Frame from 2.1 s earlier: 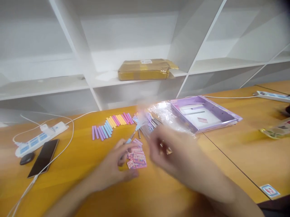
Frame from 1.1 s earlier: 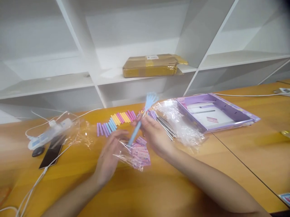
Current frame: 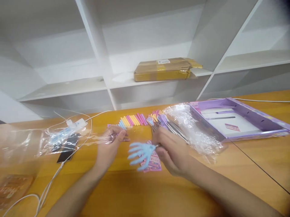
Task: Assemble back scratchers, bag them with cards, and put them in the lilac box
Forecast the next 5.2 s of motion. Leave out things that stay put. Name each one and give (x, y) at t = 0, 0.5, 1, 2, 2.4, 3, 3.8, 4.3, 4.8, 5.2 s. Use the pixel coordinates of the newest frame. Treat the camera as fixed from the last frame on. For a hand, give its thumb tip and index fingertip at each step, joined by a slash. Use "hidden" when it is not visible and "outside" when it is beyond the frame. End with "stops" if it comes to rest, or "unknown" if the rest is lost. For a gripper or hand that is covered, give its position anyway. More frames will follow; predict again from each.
blue back scratcher: (153, 148) (149, 130) (147, 132) (142, 138) (133, 137) (129, 137) (116, 135) (121, 125) (133, 131) (131, 128)
clear plastic sleeve bag: (70, 142) (81, 133) (88, 129) (93, 131) (89, 134) (97, 132) (112, 132) (121, 126) (130, 128) (128, 122)
left hand: (125, 131)/(124, 136) (116, 127)/(119, 128) (117, 127)/(121, 128) (133, 136)/(133, 133) (124, 132)/(126, 132) (132, 137)/(135, 135) (141, 146)/(144, 147) (131, 134)/(130, 134) (133, 136)/(138, 135) (142, 149)/(140, 137)
right hand: (155, 147)/(153, 151) (153, 131)/(155, 135) (150, 134)/(149, 135) (144, 139)/(140, 133) (145, 139)/(155, 150) (144, 143)/(142, 128) (138, 151)/(140, 135) (151, 158)/(133, 131) (139, 148)/(141, 149) (139, 144)/(141, 139)

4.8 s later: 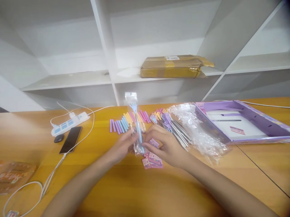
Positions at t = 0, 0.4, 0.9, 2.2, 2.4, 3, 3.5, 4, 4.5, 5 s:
blue back scratcher: (137, 127) (136, 124) (142, 168) (137, 196) stops
clear plastic sleeve bag: (136, 124) (133, 118) (141, 165) (138, 189) (138, 188) (139, 189) (138, 191) stops
small pink and purple card: (156, 142) (156, 142) (156, 142) (156, 142) (156, 142) (158, 142) (159, 135) (133, 146) stops
left hand: (138, 132)/(143, 132) (148, 146)/(145, 133) (151, 198)/(151, 196) (137, 153)/(136, 155) (138, 156)/(137, 151) (138, 155)/(137, 152) (134, 150)/(135, 154) (133, 150)/(135, 151) (131, 148)/(134, 146) (134, 150)/(131, 149)
right hand: (145, 144)/(147, 146) (145, 140)/(146, 135) (146, 198)/(150, 193) (160, 143)/(160, 142) (159, 145)/(160, 142) (161, 147)/(161, 144) (167, 138)/(170, 140) (141, 148)/(141, 146) (142, 147)/(142, 146) (142, 151)/(143, 151)

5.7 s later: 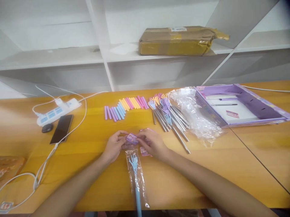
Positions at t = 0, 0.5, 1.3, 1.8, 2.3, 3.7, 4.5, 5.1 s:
blue back scratcher: (136, 184) (136, 184) (136, 184) (136, 184) (136, 184) (132, 179) (132, 179) (136, 176)
clear plastic sleeve bag: (136, 177) (136, 177) (137, 175) (135, 175) (136, 174) (132, 176) (132, 175) (135, 171)
left hand: (130, 135)/(128, 135) (129, 135)/(128, 133) (129, 135)/(128, 134) (128, 134)/(125, 134) (128, 134)/(126, 134) (136, 144)/(137, 139) (132, 138)/(133, 138) (134, 139)/(134, 139)
right hand: (138, 139)/(136, 137) (139, 140)/(133, 137) (139, 142)/(131, 139) (138, 143)/(132, 140) (138, 142)/(136, 137) (140, 142)/(135, 141) (138, 146)/(132, 143) (139, 141)/(140, 142)

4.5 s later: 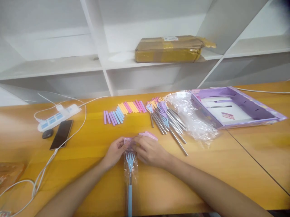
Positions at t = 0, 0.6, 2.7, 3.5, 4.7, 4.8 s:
blue back scratcher: (130, 182) (134, 179) (211, 111) (212, 107) stops
clear plastic sleeve bag: (130, 178) (134, 174) (211, 110) (211, 106) stops
left hand: (130, 141)/(132, 142) (132, 143)/(133, 142) (128, 144)/(130, 147) (128, 145)/(128, 147) (103, 115)/(101, 113) (103, 115)/(102, 113)
right hand: (136, 150)/(131, 147) (138, 145)/(139, 146) (205, 106)/(209, 104) (178, 121)/(178, 123) (161, 124)/(163, 125) (161, 123)/(164, 124)

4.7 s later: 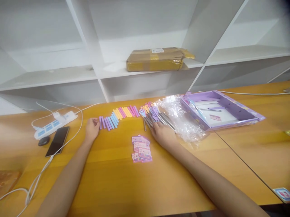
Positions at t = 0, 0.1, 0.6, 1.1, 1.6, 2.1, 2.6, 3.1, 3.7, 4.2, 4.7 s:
purple handle grip: (100, 123) (100, 123) (100, 121) (98, 120) (93, 118) (95, 115) (124, 127) (120, 129) (112, 123) (105, 120) (103, 124)
telescopic metal rod with purple claw: hidden hidden (162, 122) (164, 121) (172, 113) (187, 100) (182, 109) (167, 112) (160, 114) (150, 110) (147, 113)
left hand: (99, 121)/(97, 120) (99, 122)/(98, 120) (102, 123)/(99, 120) (100, 122)/(100, 122) (93, 120)/(95, 119) (95, 117)/(100, 117) (117, 129)/(126, 127) (116, 130)/(126, 128) (108, 125)/(116, 120) (102, 122)/(109, 119) (108, 126)/(110, 123)
right hand: (152, 127)/(155, 128) (153, 127)/(156, 128) (163, 123)/(167, 124) (163, 123)/(167, 124) (172, 114)/(175, 118) (181, 97)/(183, 106) (177, 99)/(165, 113) (170, 98)/(159, 112) (162, 105)/(149, 113) (171, 97)/(171, 97) (166, 101)/(167, 105)

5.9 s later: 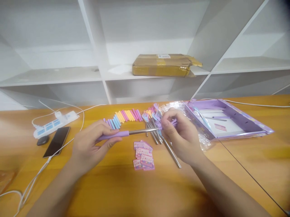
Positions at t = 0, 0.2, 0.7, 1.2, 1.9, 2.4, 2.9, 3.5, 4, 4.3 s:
purple handle grip: (114, 136) (115, 136) (118, 139) (123, 138) (122, 140) (115, 141) (122, 142) (101, 127) (65, 110) (69, 111)
telescopic metal rod with purple claw: (152, 130) (152, 131) (152, 134) (152, 135) (151, 135) (142, 136) (140, 139) (140, 124) (148, 101) (146, 100)
left hand: (120, 138)/(116, 137) (120, 138)/(117, 137) (123, 141)/(118, 140) (128, 142)/(125, 140) (125, 143)/(123, 141) (118, 147)/(119, 141) (119, 146)/(126, 138) (94, 128)/(101, 125) (68, 110)/(70, 109) (75, 112)/(73, 105)
right hand: (162, 121)/(163, 125) (162, 122)/(162, 126) (161, 125)/(161, 130) (157, 126)/(159, 132) (154, 129)/(154, 131) (158, 136)/(152, 135) (150, 135)/(145, 133) (165, 119)/(160, 118) (207, 95)/(205, 94) (205, 94)/(203, 94)

